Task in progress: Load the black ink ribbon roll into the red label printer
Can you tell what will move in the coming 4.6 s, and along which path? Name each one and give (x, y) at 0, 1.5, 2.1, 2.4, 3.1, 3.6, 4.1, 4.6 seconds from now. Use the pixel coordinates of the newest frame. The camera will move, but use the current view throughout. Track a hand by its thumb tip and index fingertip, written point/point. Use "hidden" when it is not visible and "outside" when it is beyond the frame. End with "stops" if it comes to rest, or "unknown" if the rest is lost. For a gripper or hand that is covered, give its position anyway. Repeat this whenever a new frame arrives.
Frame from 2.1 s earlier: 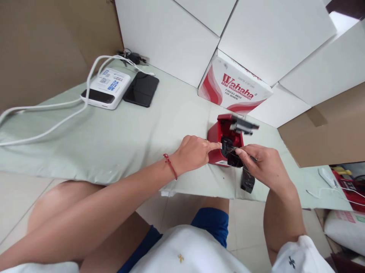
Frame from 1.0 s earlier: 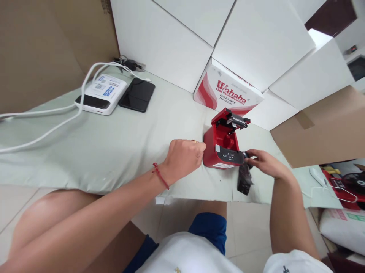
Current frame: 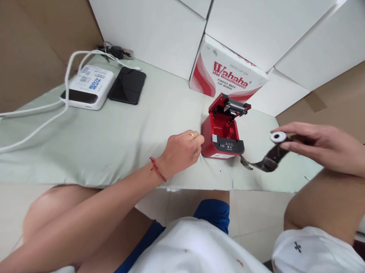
red label printer's hinged lid: (230, 106) (229, 105) (227, 121) (226, 121) (230, 105) stops
black ink ribbon roll: hidden (226, 146) (228, 146) (228, 146) (228, 146) (228, 146) (244, 128) (250, 162)
left hand: (196, 143)/(197, 149) (208, 162)/(225, 156) (205, 150)/(223, 140) (199, 137)/(217, 133) (201, 139)/(216, 139) (198, 145)/(216, 139) (195, 150)/(216, 138) (197, 151)/(215, 137)

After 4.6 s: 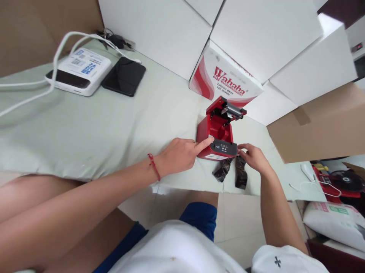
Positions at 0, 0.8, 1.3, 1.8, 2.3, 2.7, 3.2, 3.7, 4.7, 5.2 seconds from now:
red label printer's hinged lid: (226, 109) (226, 109) (226, 109) (226, 116) (221, 125) (222, 125) (227, 110) stops
black ink ribbon roll: (223, 168) (227, 137) (223, 143) (222, 146) (221, 173) stops
left hand: (191, 152)/(210, 139) (191, 152)/(210, 140) (200, 156)/(217, 150) (202, 158)/(218, 152) (194, 142)/(214, 132) (193, 140)/(212, 135) (194, 143)/(210, 139) (193, 144)/(210, 140) (190, 153)/(210, 138) (190, 153)/(210, 139)
right hand: (238, 152)/(236, 150) (230, 135)/(225, 129) (217, 135)/(214, 137) (232, 111)/(227, 108) (231, 139)/(223, 135) (230, 139)/(222, 135) (231, 167)/(225, 156) (234, 147)/(228, 144) (235, 158)/(233, 155) (243, 161)/(238, 153)

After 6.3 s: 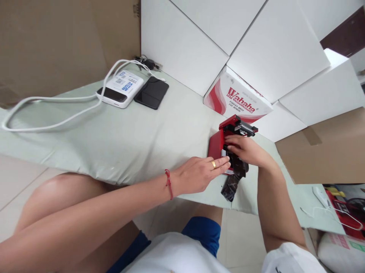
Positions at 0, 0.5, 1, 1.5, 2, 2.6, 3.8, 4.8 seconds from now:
red label printer's hinged lid: (238, 126) (237, 135) (233, 139) (239, 126) stops
black ink ribbon roll: (230, 188) (230, 188) (230, 188) (230, 188) (230, 188) (230, 188) (252, 182) (235, 155)
black ink ribbon roll: (236, 159) (237, 162) (239, 164) (239, 164) (239, 164) (235, 157) (247, 188) (247, 188)
left hand: (209, 173)/(229, 166) (211, 172)/(230, 169) (207, 154)/(227, 148) (205, 155)/(224, 153) (205, 155)/(222, 153) (204, 160)/(223, 153) (204, 163)/(200, 169) (208, 168)/(231, 159)
right hand: (231, 145)/(224, 145) (247, 137)/(241, 133) (248, 158)/(233, 149) (249, 170)/(235, 162) (247, 176)/(236, 171) (230, 150)/(224, 146) (250, 183)/(244, 178) (230, 149)/(225, 150)

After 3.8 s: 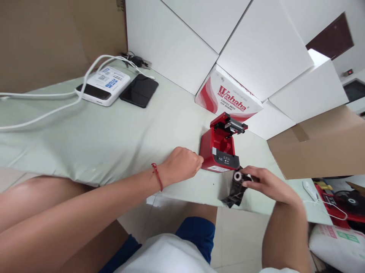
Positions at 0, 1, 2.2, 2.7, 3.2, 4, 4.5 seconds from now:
red label printer's hinged lid: (229, 124) (229, 124) (223, 137) (228, 123) stops
black ink ribbon roll: (242, 179) (225, 152) (226, 154) (226, 154) (226, 154) (241, 146) (220, 182)
left hand: (194, 162)/(190, 168) (197, 166)/(220, 157) (196, 151)/(218, 139) (193, 151)/(214, 151) (194, 155)/(213, 152) (192, 149)/(198, 149) (204, 150)/(189, 160)
right hand: (241, 180)/(234, 175) (220, 147)/(215, 148) (231, 149)/(222, 148) (236, 152)/(227, 149) (254, 160)/(247, 159) (244, 147)/(241, 141) (243, 169)/(239, 163)

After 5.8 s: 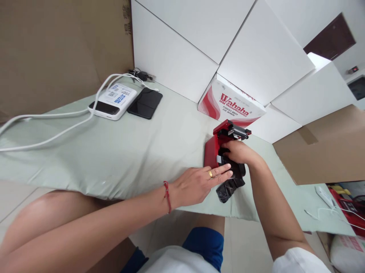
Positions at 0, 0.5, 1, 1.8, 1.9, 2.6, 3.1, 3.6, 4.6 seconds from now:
red label printer's hinged lid: (233, 130) (231, 129) (229, 144) (232, 131) stops
black ink ribbon roll: (225, 192) (225, 192) (225, 192) (225, 192) (225, 192) (225, 192) (225, 192) (225, 192) (232, 154)
black ink ribbon roll: (232, 162) (230, 165) (238, 167) (238, 167) (238, 167) (238, 167) (234, 150) (251, 185) (251, 186)
left hand: (205, 183)/(231, 174) (208, 183)/(231, 177) (204, 158)/(226, 146) (198, 155)/(220, 159) (200, 156)/(221, 159) (197, 160)/(217, 158) (195, 162)/(215, 157) (193, 164)/(216, 157) (198, 166)/(224, 155)
right hand: (226, 154)/(219, 151) (243, 126)/(239, 119) (243, 157)/(231, 152) (240, 174)/(233, 168) (239, 180)/(234, 172) (235, 152)/(230, 153) (234, 152)/(228, 145) (255, 178)/(249, 175) (233, 151)/(224, 148)

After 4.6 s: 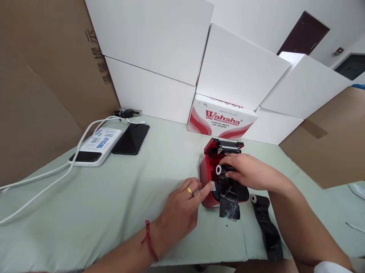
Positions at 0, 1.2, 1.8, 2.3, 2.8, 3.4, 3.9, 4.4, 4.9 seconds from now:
red label printer's hinged lid: (224, 146) (224, 146) (223, 162) (224, 163) (227, 147) stops
black ink ribbon roll: (227, 176) (226, 180) (228, 188) (232, 192) (232, 192) (232, 192) (242, 166) (243, 212) (243, 212)
left hand: (191, 200)/(216, 181) (222, 215)/(236, 207) (227, 221)/(238, 212) (198, 195)/(223, 183) (189, 189)/(216, 186) (186, 194)/(214, 184) (181, 203)/(213, 185) (186, 202)/(213, 184) (186, 202)/(212, 184)
right hand: (228, 172)/(218, 169) (237, 159)/(228, 160) (237, 169)/(226, 170) (252, 189)/(225, 177) (248, 210)/(228, 198) (241, 180)/(225, 180) (242, 171)/(235, 162) (256, 193)/(246, 182) unknown

